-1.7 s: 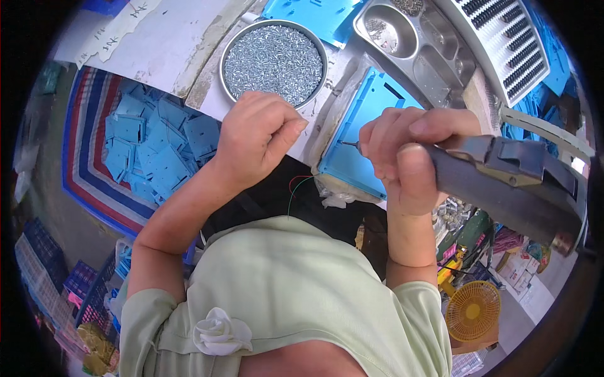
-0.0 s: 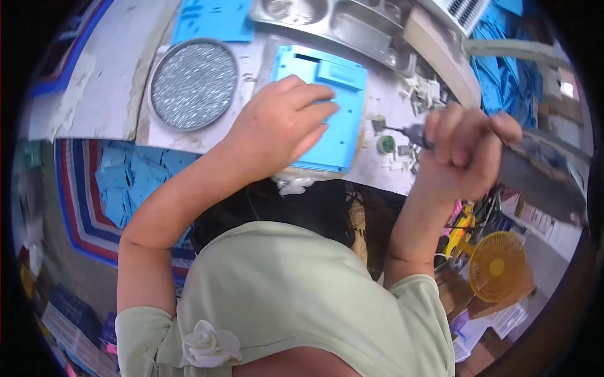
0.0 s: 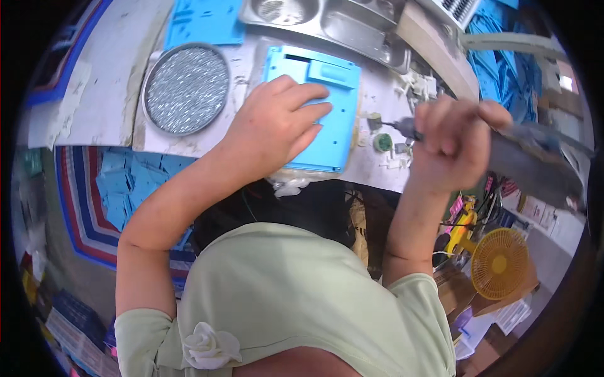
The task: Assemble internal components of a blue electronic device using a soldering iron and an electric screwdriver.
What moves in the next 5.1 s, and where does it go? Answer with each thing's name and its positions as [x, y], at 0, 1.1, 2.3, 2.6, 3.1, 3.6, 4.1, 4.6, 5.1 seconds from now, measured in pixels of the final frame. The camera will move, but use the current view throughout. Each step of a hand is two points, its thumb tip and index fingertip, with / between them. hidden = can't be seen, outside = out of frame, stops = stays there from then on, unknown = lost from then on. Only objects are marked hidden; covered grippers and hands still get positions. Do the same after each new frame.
dark grey electric screwdriver: [505, 158] [521, 180] [542, 117] [527, 24] stops
open blue device with circuit board: hidden hidden hidden hidden [314, 93] [305, 110] [304, 111] [316, 112] [316, 112]
left hand: [309, 124]/[327, 109] [323, 80]/[326, 62] unknown
right hand: [474, 130]/[490, 102] [490, 156]/[493, 116] [494, 104]/[489, 72] [482, 142]/[510, 123] [379, 78]/[355, 46] [345, 98]/[367, 65] [342, 100]/[355, 59] [340, 219]/[337, 200] [284, 180]/[283, 161]

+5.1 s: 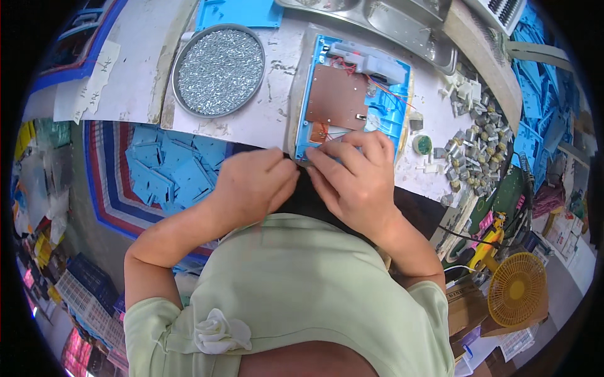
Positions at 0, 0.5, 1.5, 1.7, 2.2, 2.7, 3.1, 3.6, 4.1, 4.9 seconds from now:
white plastic latch: hidden hidden hidden hidden hidden hidden [459, 139] [411, 165] [408, 191] [400, 132]
left hand: [289, 176]/[284, 174] [297, 170]/[300, 160] [294, 169]/[301, 156] [294, 168]/[303, 156] [292, 167]/[301, 152] [297, 102]/[311, 91] [425, 25]/[421, 23] [345, 131]/[347, 123] [364, 154]/[368, 139] [359, 110]/[354, 100]
right hand: [315, 172]/[314, 152] [395, 135]/[400, 123] [512, 11]/[510, 1] [388, 149]/[389, 136] [371, 153]/[374, 140] [449, 112]/[451, 107] [451, 143]/[458, 135] [397, 184]/[419, 155] [404, 203]/[409, 175] [403, 149]/[411, 128]

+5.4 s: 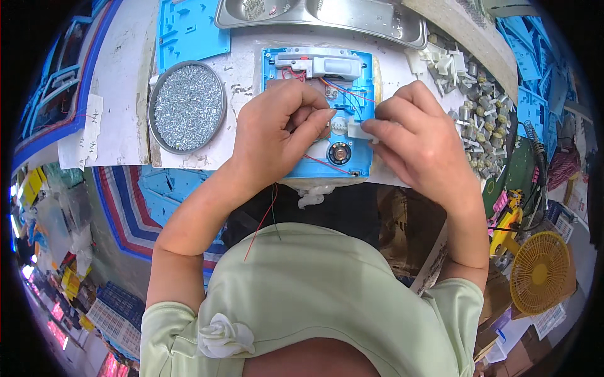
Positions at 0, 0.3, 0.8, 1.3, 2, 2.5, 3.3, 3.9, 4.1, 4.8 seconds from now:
small metal solenoid motor: hidden hidden hidden hidden [420, 110] [492, 124] [460, 135] [417, 135] [412, 136] [368, 152]
left hand: [329, 116]/[321, 111] [324, 114]/[320, 110] [327, 116]/[319, 113] [315, 118]/[312, 111] [410, 128]/[407, 115] [484, 71]/[471, 58] [460, 2]/outside [350, 128]/[350, 118] [328, 160]/[335, 148] [346, 172]/[348, 141]
right hand: [381, 146]/[377, 130] [375, 144]/[374, 132] [365, 139]/[365, 124] [373, 140]/[376, 103] [410, 133]/[434, 106] [489, 141]/[489, 142] [467, 152]/[475, 142] [422, 145]/[417, 120] [419, 144]/[409, 120] [367, 172]/[359, 127]

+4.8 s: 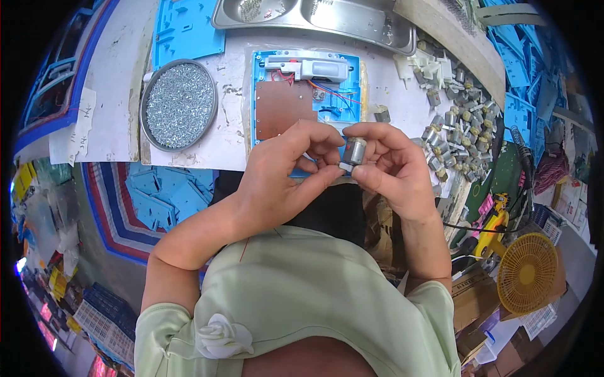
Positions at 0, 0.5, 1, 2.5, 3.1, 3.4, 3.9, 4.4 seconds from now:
small metal solenoid motor: [354, 153] [350, 167] [339, 165] [348, 101] hidden hidden hidden hidden
left hand: [333, 172]/[335, 142] [319, 169]/[322, 158] [315, 169]/[313, 162] [287, 134]/[302, 115] [291, 135]/[301, 118] [281, 142]/[291, 122] [282, 154]/[288, 130] [255, 107]/[254, 91]
right hand: [353, 172]/[346, 129] [350, 175]/[353, 147] [346, 178]/[346, 162] [345, 107]/[343, 88] [322, 95]/[318, 84] [326, 96]/[321, 85] [303, 111]/[296, 97] [344, 94]/[338, 83]

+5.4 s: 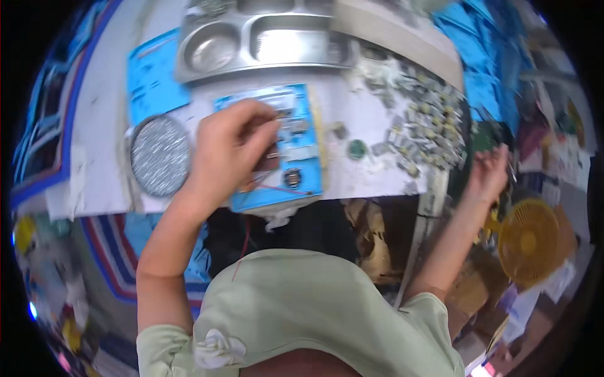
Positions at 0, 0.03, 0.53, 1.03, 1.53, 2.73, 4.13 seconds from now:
black soldering iron: [510, 156] [506, 148] [402, 146] [323, 113] [373, 190] [366, 187] [372, 182]
left hand: [269, 128]/[268, 122] [273, 127]/[271, 121] [276, 129]/[278, 127] [278, 131]/[277, 126] [288, 141]/[286, 132] stops
right hand: [497, 144]/[497, 141] [502, 143]/[501, 140] [370, 144]/[391, 100] [289, 126]/[299, 81] [348, 184]/[362, 166] [341, 180]/[354, 163] [346, 176]/[358, 158]

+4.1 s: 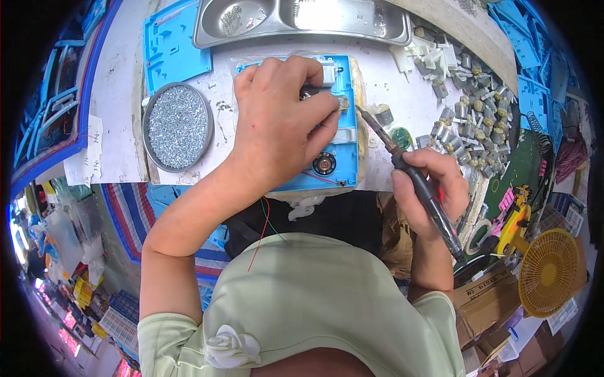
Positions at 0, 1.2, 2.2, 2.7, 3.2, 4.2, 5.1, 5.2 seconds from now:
black soldering iron: [418, 184] [409, 184] [406, 187] [408, 185] [413, 187] [413, 185] [412, 180] [411, 177]

